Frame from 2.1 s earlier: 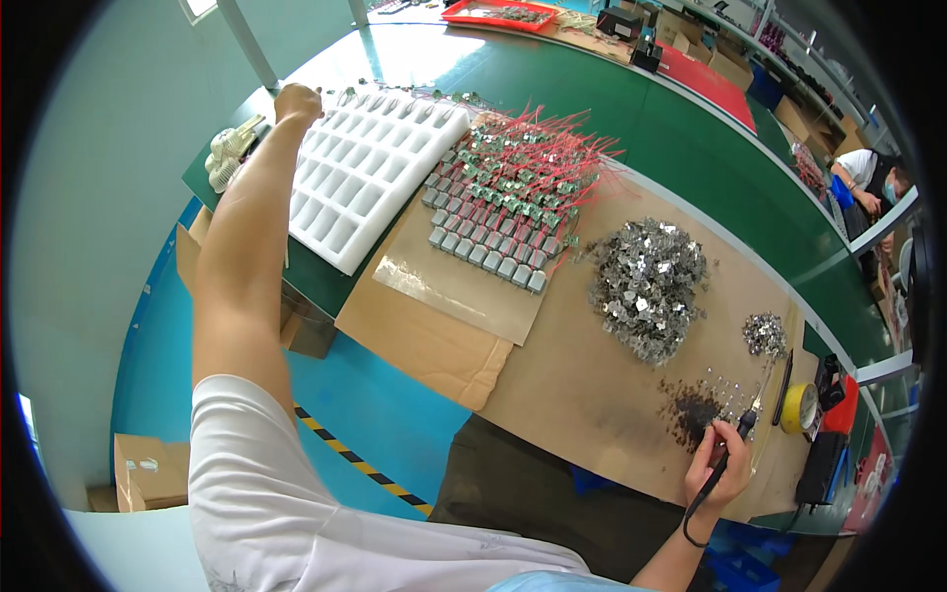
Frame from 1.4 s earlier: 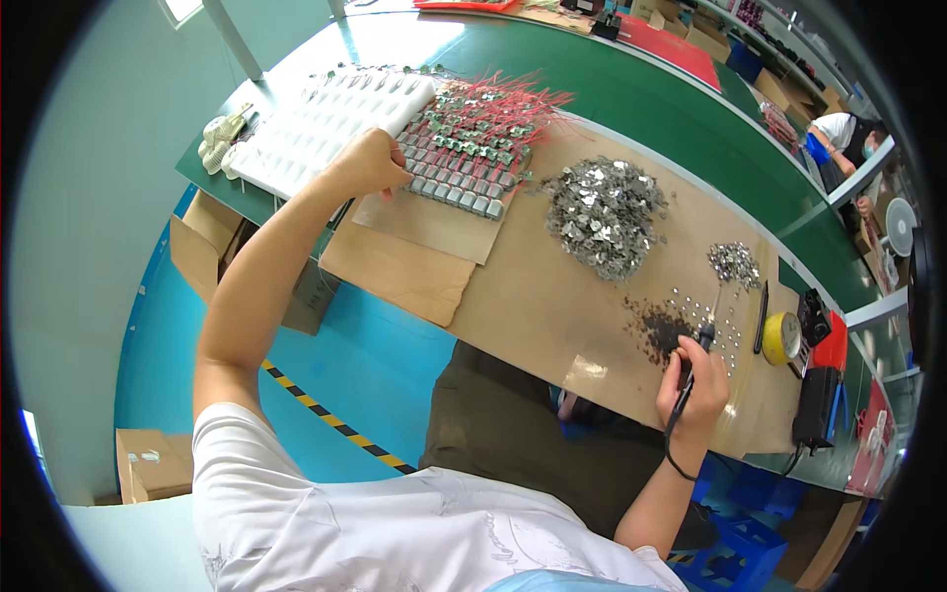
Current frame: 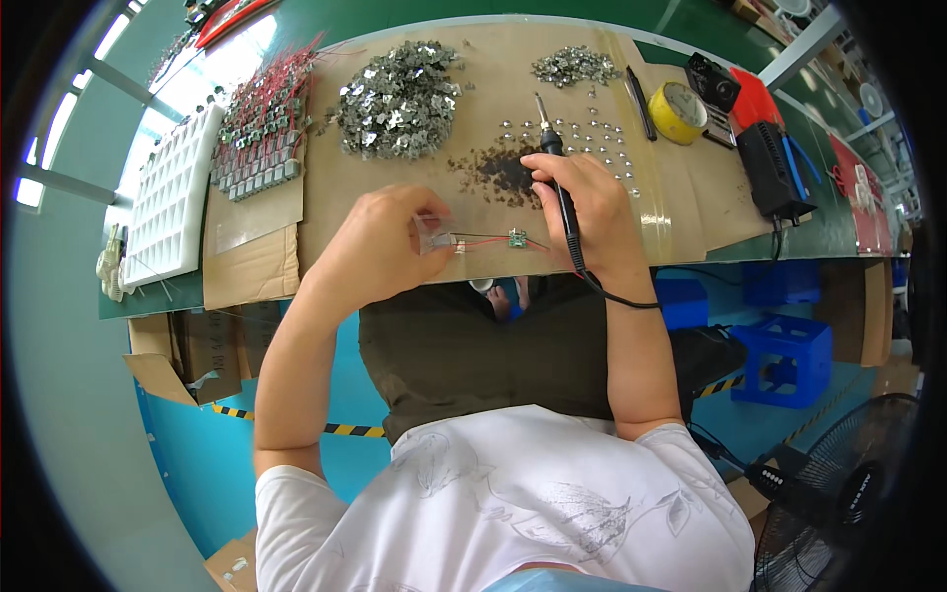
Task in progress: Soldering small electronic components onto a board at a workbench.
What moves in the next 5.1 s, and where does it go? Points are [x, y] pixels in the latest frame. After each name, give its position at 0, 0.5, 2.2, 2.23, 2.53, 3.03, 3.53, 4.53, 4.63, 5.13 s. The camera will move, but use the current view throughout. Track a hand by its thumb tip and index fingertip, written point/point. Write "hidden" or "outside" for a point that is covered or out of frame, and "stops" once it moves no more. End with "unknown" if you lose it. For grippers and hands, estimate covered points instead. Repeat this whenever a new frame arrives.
black soldering iron: [558, 166] [545, 165] [599, 221] [600, 220] [599, 218] [599, 218] [600, 217] [567, 217] [570, 213] [578, 194]
small motor wired to green circuit board: [476, 238] [485, 241] [485, 241] [485, 241] [485, 241] [485, 241] [485, 241] [485, 237] [482, 232] [472, 215]
thin solder wire: hidden [390, 292] [412, 267] [413, 265] [413, 266] [413, 267] [414, 268] hidden hidden hidden
left hand: [441, 244]/[437, 220] [458, 170]/[461, 182] [498, 181]/[491, 182] [498, 181]/[491, 182] [500, 183]/[492, 184] [501, 185]/[494, 185] [505, 184]/[500, 185] [450, 171]/[469, 169] [471, 186]/[485, 171] [490, 197]/[494, 192]
right hand: [548, 184]/[533, 161] [531, 184]/[521, 162] [589, 210]/[587, 202] [588, 210]/[586, 202] [590, 209]/[585, 201] [592, 208]/[586, 197] [589, 206]/[586, 197] [547, 244]/[545, 215] [544, 240]/[543, 207] [540, 210]/[549, 177]

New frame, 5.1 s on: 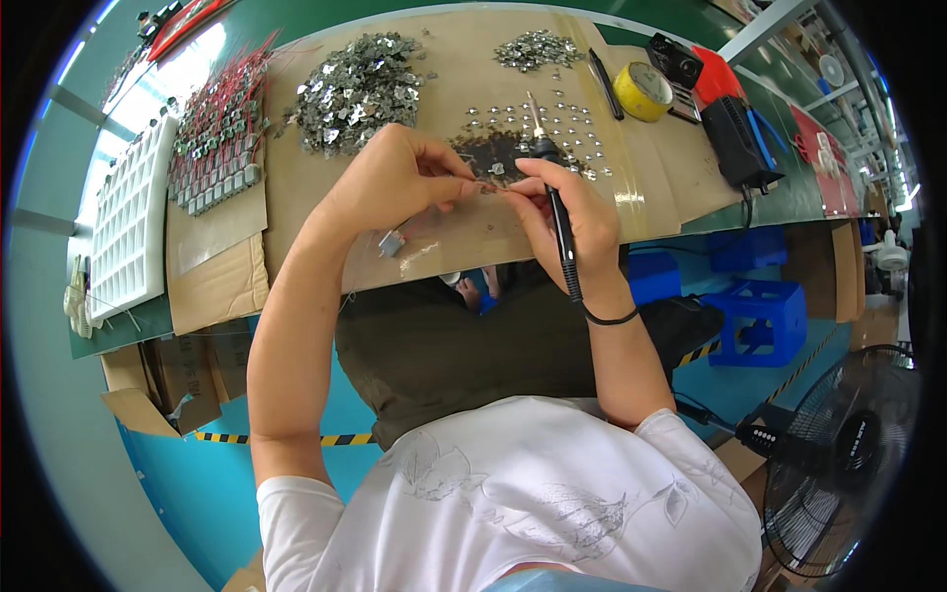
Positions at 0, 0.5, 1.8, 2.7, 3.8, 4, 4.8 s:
black soldering iron: [552, 178] [563, 184] [572, 201] [588, 195] [540, 161] stops
small motor wired to green circuit board: [444, 207] [411, 228] [483, 205] stops
right hand: [514, 196]/[522, 162] [545, 199]/[552, 154] [565, 188]/[556, 179] [580, 184]/[569, 169] [529, 168]/[515, 145] stops

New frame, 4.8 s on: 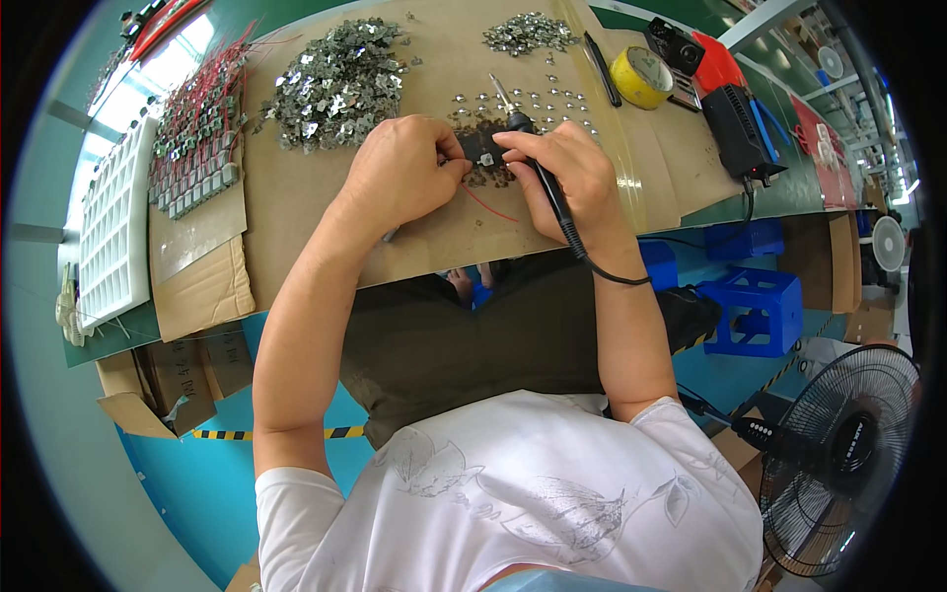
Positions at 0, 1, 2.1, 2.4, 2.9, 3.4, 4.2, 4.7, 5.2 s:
black soldering iron: [533, 152] [533, 155] [595, 199] [590, 200] [590, 200] [589, 200] [589, 201] [599, 201] [598, 198]
small motor wired to green circuit board: [468, 191] [464, 163] [388, 179] [388, 179] [388, 179] [388, 179] [388, 179] [388, 179] [375, 221]
small metal contact plate: [485, 158] hidden [428, 130] [428, 130] [428, 130] [428, 130] [428, 130] [428, 130] hidden
left hand: [462, 168]/[448, 157] [474, 171]/[456, 168] [479, 168]/[471, 172] [484, 172]/[475, 177] [483, 172]/[474, 179] [481, 175]/[474, 183] [485, 176]/[478, 183] [486, 173]/[479, 179] [469, 163]/[456, 155]
right hand: [524, 163]/[507, 138] [521, 163]/[506, 138] [584, 188]/[579, 179] [579, 187]/[574, 180] [579, 186]/[574, 180] [577, 187]/[573, 180] [579, 187]/[573, 181] [586, 189]/[581, 180] [587, 188]/[582, 176]

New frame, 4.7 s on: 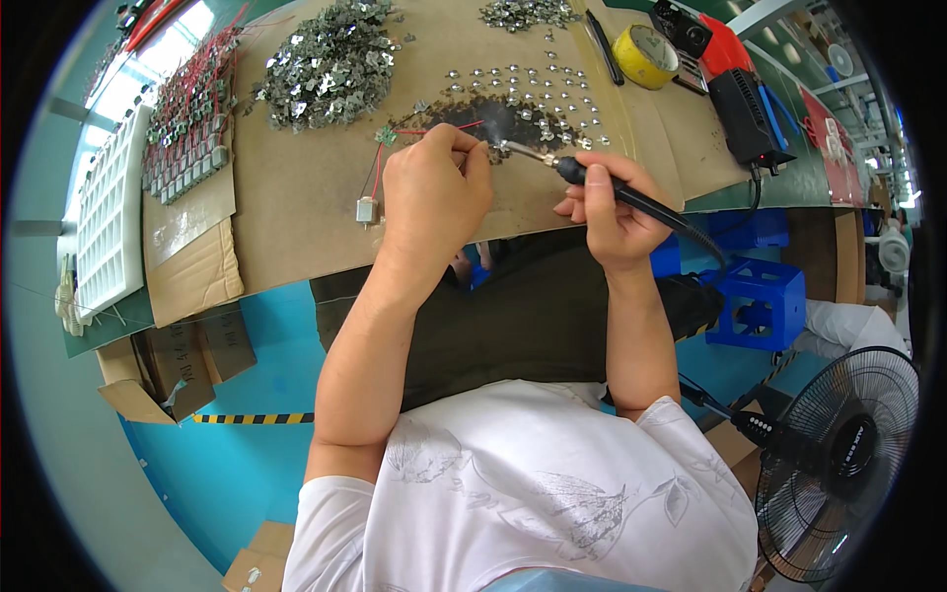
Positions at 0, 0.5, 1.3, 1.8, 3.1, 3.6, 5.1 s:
black soldering iron: [598, 181] [597, 178] [590, 181] [586, 179] [586, 179] [617, 137] [564, 83]
small motor wired to green circuit board: [379, 157] [365, 201] [367, 195] [368, 192] [377, 175] [379, 175] [392, 174]
left hand: [481, 151]/[474, 157] [463, 141]/[449, 133] [469, 150]/[462, 146] [472, 150]/[465, 147] [478, 148]/[471, 148] [479, 148]/[472, 147] [484, 151]/[479, 147]
right hand: [584, 168]/[579, 159] [585, 167]/[580, 155] [576, 168]/[572, 160] [573, 166]/[570, 159] [572, 165]/[570, 158] [600, 126]/[598, 112] [509, 101]/[520, 64]

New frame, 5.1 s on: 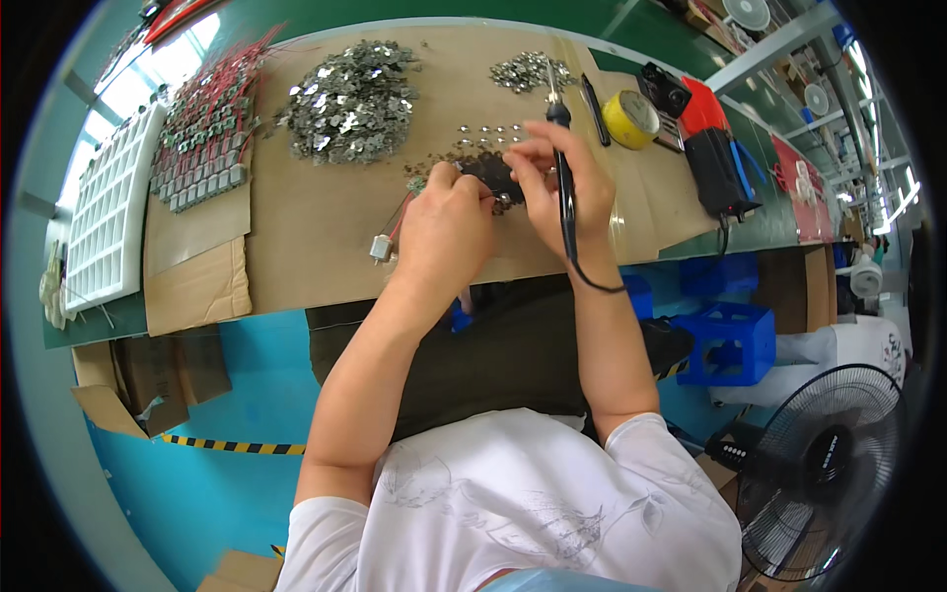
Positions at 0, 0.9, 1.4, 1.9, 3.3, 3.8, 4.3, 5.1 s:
black soldering iron: [562, 145] [520, 177] [564, 166] [564, 182] [535, 180] [539, 167] [523, 173] [544, 169]
small motor wired to green circuit board: [400, 215] hidden hidden hidden [189, 209] hidden hidden hidden
small motor wired to green circuit board: hidden hidden hidden hidden [183, 210] [306, 213] [445, 248] [453, 248]
left hand: [485, 201]/[481, 197] [379, 226]/[360, 223] [144, 129]/[141, 145] [87, 191]/[87, 193] [181, 204]/[173, 203] [250, 248]/[249, 225] [413, 249]/[394, 230] [495, 188]/[490, 205]
right hand: [513, 157]/[527, 125] [490, 182]/[492, 158] [525, 171]/[535, 149] [529, 186]/[535, 163] [515, 193]/[513, 170] [512, 181]/[514, 153] [501, 191]/[495, 160] [506, 194]/[509, 159]

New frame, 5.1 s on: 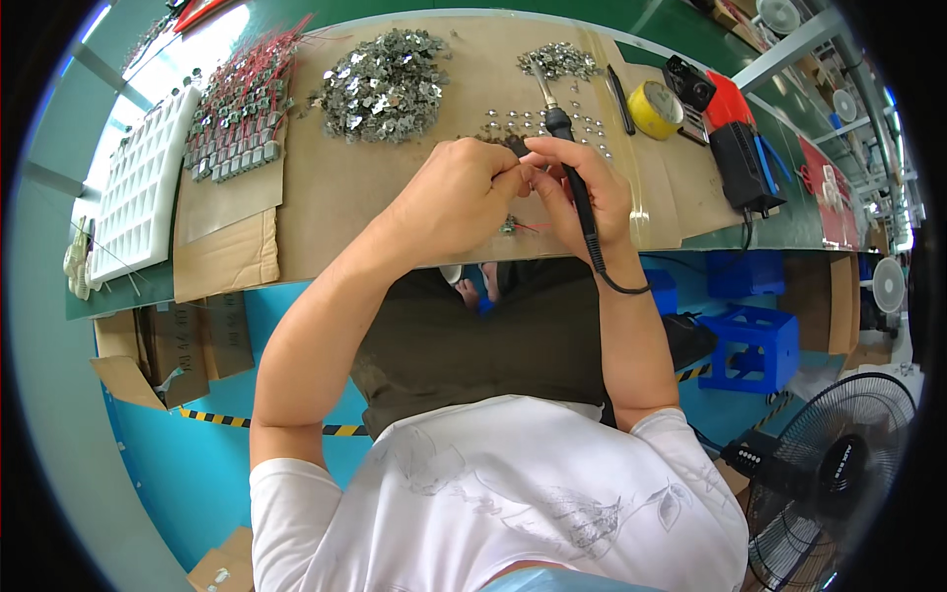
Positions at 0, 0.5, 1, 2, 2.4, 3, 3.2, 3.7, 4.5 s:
black soldering iron: [567, 151] [571, 159] [593, 200] [586, 203] [584, 204] [586, 203] [586, 203] [597, 203] [589, 189]
left hand: [518, 169]/[514, 186] [499, 159]/[485, 163] [481, 165]/[469, 169] [485, 172]/[472, 176] [486, 172]/[474, 179] [490, 173]/[475, 179] [491, 173]/[476, 180] [493, 168]/[477, 175] [472, 150]/[461, 158]
right hand: [530, 175]/[532, 140] [546, 178]/[546, 149] [582, 195]/[578, 178] [574, 194]/[570, 186] [573, 195]/[569, 187] [573, 194]/[569, 187] [574, 193]/[569, 186] [585, 195]/[582, 180] [573, 200]/[577, 165]

